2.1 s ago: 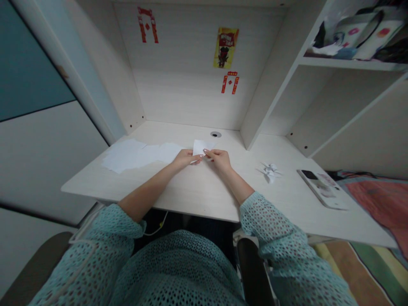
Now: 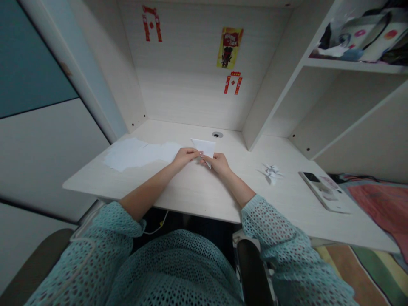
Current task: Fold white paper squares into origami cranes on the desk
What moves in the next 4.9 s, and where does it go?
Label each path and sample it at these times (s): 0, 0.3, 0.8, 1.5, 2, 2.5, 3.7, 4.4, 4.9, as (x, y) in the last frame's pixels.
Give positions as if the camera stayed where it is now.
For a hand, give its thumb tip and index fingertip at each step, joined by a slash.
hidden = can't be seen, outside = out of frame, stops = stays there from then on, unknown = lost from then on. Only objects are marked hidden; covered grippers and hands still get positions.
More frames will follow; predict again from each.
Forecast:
left hand: (203, 153)/(201, 155) (199, 149)/(199, 150) (196, 146)/(196, 148) (196, 146)/(195, 150) (193, 144)/(193, 149) (193, 144)/(191, 151) (187, 143)/(185, 153) (185, 144)/(184, 152) (185, 139)/(188, 144)

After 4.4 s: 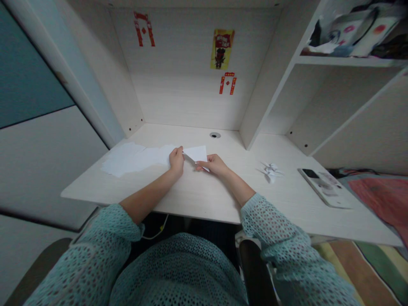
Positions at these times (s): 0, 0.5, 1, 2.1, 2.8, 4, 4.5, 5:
left hand: (182, 147)/(182, 154) (182, 141)/(186, 146) (198, 152)/(196, 152) (203, 158)/(201, 160) (203, 159)/(200, 161) (202, 156)/(200, 159) (199, 152)/(197, 155) (199, 153)/(196, 155)
right hand: (196, 163)/(197, 168) (202, 161)/(206, 167) (206, 153)/(211, 158) (214, 146)/(213, 155) (204, 154)/(205, 160) unknown

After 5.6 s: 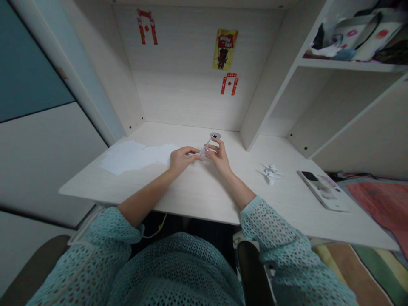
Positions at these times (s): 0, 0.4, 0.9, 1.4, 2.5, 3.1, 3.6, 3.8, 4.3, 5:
left hand: (202, 157)/(199, 153) (195, 147)/(195, 148) (193, 146)/(193, 149) (197, 150)/(197, 154) (190, 142)/(197, 144) (202, 158)/(193, 138) (199, 151)/(195, 141) (201, 155)/(200, 147) stops
right hand: (207, 151)/(212, 139) (208, 152)/(215, 139) (209, 152)/(210, 148) (211, 151)/(215, 140) (209, 150)/(210, 154) (210, 149)/(210, 152) (211, 149)/(212, 153) (205, 154)/(208, 153) (207, 152)/(208, 148) (206, 152)/(207, 149)

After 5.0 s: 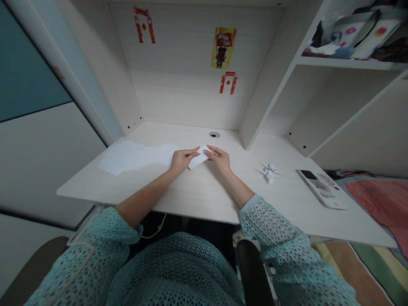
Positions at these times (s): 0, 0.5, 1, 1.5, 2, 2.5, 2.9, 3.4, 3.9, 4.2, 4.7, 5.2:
folded white paper square: (199, 156) (199, 158) (199, 152) (199, 153) (200, 154) (201, 155) (200, 156) (198, 156) (204, 147) stops
left hand: (199, 154)/(199, 148) (199, 154)/(199, 149) (198, 150)/(196, 145) (199, 151)/(196, 143) (203, 159)/(201, 152) (203, 161)/(201, 156) (201, 161)/(200, 156) (199, 161)/(198, 158) (197, 153)/(191, 142) (200, 154)/(199, 155) (196, 150)/(196, 150) (192, 147)/(191, 148)
right hand: (205, 151)/(206, 148) (207, 150)/(204, 153) (199, 154)/(203, 162) (202, 153)/(203, 160) (204, 153)/(204, 158) (210, 149)/(210, 155) (210, 150)/(209, 155) (207, 151)/(206, 153) (206, 151)/(207, 154) (202, 153)/(203, 154) (202, 155)/(202, 158) (202, 156)/(202, 158)

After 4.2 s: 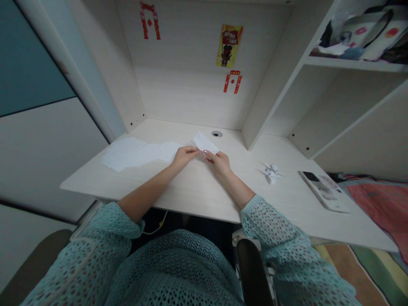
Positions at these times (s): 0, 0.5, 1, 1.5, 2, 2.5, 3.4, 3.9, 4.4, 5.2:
left hand: (203, 152)/(202, 154) (199, 148)/(199, 149) (195, 145)/(194, 147) (194, 144)/(194, 147) (195, 146)/(195, 150) (188, 141)/(191, 144) (205, 156)/(206, 149) (202, 152)/(202, 147) (198, 150)/(197, 153) (194, 150)/(196, 147)
right hand: (205, 151)/(206, 153) (204, 153)/(204, 156) (204, 154)/(205, 157) (206, 153)/(206, 157) (210, 149)/(211, 151) (214, 147)/(219, 142) (207, 149)/(205, 148) (209, 151)/(206, 149) (211, 149)/(215, 159) (211, 156)/(206, 147)

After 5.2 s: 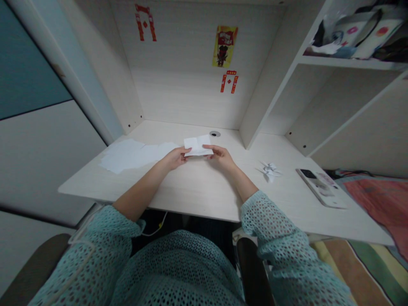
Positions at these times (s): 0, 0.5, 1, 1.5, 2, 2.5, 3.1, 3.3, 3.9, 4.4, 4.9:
folded white paper square: (198, 146) (204, 146) (199, 154) (200, 155) (199, 153) (200, 151) (201, 149) (201, 151) (199, 154) (208, 146) (204, 144)
left hand: (193, 150)/(194, 147) (193, 149)/(198, 150) (200, 153)/(200, 147) (199, 153)/(199, 147) (198, 150)/(198, 145) (199, 149)/(196, 143) (202, 155)/(199, 149) (201, 157)/(200, 152) (197, 158)/(197, 149) (199, 149)/(195, 140) (203, 153)/(202, 155)
right hand: (209, 155)/(204, 147) (212, 147)/(212, 152) (204, 153)/(209, 149) (207, 150)/(207, 147) (204, 151)/(205, 150) (200, 154)/(204, 160) (203, 152)/(205, 158) (207, 150)/(208, 155) (214, 145)/(213, 145) (207, 150)/(208, 152) (204, 150)/(204, 154)

